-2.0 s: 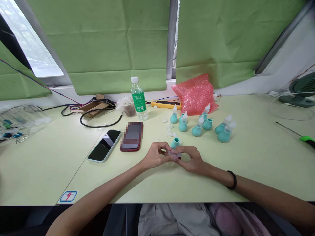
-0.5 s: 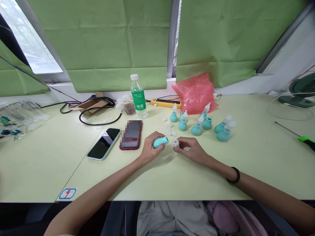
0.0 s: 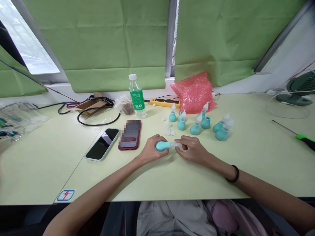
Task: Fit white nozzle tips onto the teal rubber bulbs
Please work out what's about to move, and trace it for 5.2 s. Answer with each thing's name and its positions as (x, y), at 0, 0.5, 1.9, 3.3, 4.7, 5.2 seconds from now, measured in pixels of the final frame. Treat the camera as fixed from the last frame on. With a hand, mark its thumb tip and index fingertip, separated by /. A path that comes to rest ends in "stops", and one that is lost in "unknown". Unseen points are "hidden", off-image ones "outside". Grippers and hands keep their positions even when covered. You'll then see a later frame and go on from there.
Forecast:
teal rubber bulb: (162, 146) (163, 147) (162, 150) (159, 145) (156, 147) (156, 143)
clear plastic connector: (175, 145) (174, 146) (174, 151) (169, 145) (167, 145) (169, 141)
left hand: (167, 150)/(169, 145) (166, 150)/(168, 148) (173, 158)/(172, 150) (168, 148)/(168, 146) (165, 147)/(167, 145) (167, 143)/(171, 140)
right hand: (179, 147)/(174, 145) (180, 146)/(173, 142) (174, 155)/(174, 154) (174, 135)/(174, 134) (175, 145)/(170, 143) (158, 156)/(155, 158)

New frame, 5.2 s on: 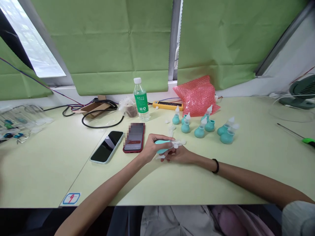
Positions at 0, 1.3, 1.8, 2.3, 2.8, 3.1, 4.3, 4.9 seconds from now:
teal rubber bulb: (163, 146) (160, 144) (161, 148) (161, 146) (162, 147) (162, 149) (161, 123) (162, 122)
clear plastic connector: (175, 144) (170, 141) (171, 145) (172, 145) (171, 144) (169, 142) (162, 117) (162, 116)
white nozzle tip: hidden (176, 136) (176, 143) (177, 143) (175, 143) (173, 139) (162, 112) (162, 113)
left hand: (174, 146)/(176, 143) (169, 146)/(169, 140) (169, 147)/(171, 145) (170, 148)/(172, 144) (172, 148)/(173, 144) (169, 143)/(172, 143) (169, 150)/(167, 143) (162, 146)/(164, 142)
right hand: (163, 159)/(160, 161) (177, 142)/(172, 137) (176, 145)/(175, 144) (177, 150)/(172, 144) (176, 149)/(172, 145) (172, 138)/(170, 140) (159, 114)/(163, 114) (176, 130)/(171, 131)

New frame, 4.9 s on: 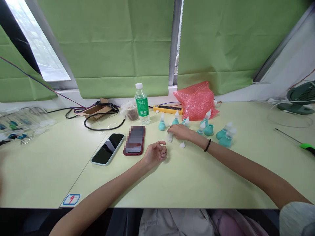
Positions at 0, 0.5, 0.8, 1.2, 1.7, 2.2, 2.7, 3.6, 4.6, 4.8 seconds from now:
clear plastic connector: (170, 138) (167, 142) (152, 138) (155, 138) (168, 148) (167, 148) (168, 147) (170, 146) (165, 142) (167, 142)
left hand: (163, 148)/(164, 145) (166, 142)/(168, 144) (155, 138)/(154, 137) (158, 138)/(158, 137) (173, 151)/(171, 147) (173, 150)/(172, 148) (173, 151)/(172, 147) (168, 146)/(171, 144) (162, 139)/(166, 140) (165, 143)/(166, 140)
right hand: (177, 134)/(171, 134) (167, 145)/(162, 141) (164, 144)/(160, 135) (163, 145)/(162, 147) (173, 144)/(169, 145) (172, 146)/(168, 145) (172, 145)/(169, 143) (173, 145)/(170, 145) (174, 143)/(169, 135) (173, 143)/(168, 140)

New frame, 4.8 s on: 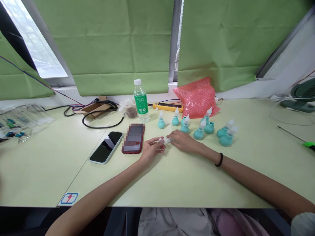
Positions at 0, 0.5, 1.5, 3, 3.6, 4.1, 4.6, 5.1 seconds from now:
teal rubber bulb: (209, 128) (206, 125) (198, 118) (178, 148) (173, 145) (161, 157) (163, 157) (164, 158)
clear plastic connector: (165, 140) (166, 143) (164, 141) (167, 147) (160, 139) (166, 144) (171, 148) (173, 151)
white nozzle tip: hidden (183, 144) (183, 144) hidden hidden (182, 140) (175, 144) (177, 149)
left hand: (164, 141)/(165, 138) (165, 141)/(167, 140) (167, 142)/(168, 139) (172, 148)/(171, 147) (164, 139)/(165, 140) (168, 142)/(171, 145) (174, 149)/(176, 152) (175, 152)/(178, 158)
right hand: (172, 141)/(167, 138) (194, 125)/(189, 120) (204, 112)/(207, 115) (175, 155)/(174, 154) (172, 137)/(169, 136) (183, 142)/(183, 142) (180, 147)/(174, 144) (181, 151)/(176, 150)

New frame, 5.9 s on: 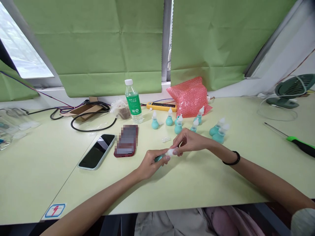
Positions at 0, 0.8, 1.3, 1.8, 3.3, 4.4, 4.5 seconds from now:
teal rubber bulb: (159, 158) (203, 129) stops
clear plastic connector: (168, 154) (206, 122) stops
white nozzle tip: (172, 152) (208, 118) stops
clear plastic connector: (166, 140) (166, 140) (166, 140) (158, 143) (161, 156) (159, 144) (159, 144)
left hand: (169, 157)/(175, 153) (165, 157)/(169, 147) (168, 156)/(168, 141) (159, 146)/(161, 141) (164, 146)/(170, 152) (160, 144)/(157, 142) (159, 143)/(155, 143)

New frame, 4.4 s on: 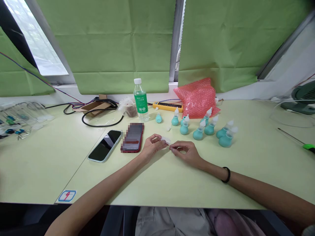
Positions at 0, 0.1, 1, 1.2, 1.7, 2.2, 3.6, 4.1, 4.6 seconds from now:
teal rubber bulb: (183, 122) (183, 122) (183, 122) (183, 122) (183, 122) (183, 122) hidden (179, 142) (177, 145)
clear plastic connector: (165, 141) (165, 141) (168, 144) (168, 144) (170, 143) (169, 147) (165, 142) stops
left hand: (166, 141)/(162, 140) (165, 141)/(161, 140) (168, 143)/(165, 142) (167, 143)/(164, 142) (169, 147)/(166, 140) (173, 149)/(171, 144) (169, 146)/(168, 140) (168, 144)/(169, 138) (165, 142)/(168, 132)
right hand: (173, 150)/(169, 149) (174, 148)/(170, 146) (174, 146)/(169, 141) (174, 147)/(168, 141) (173, 148)/(171, 142) (173, 152)/(170, 146) unknown

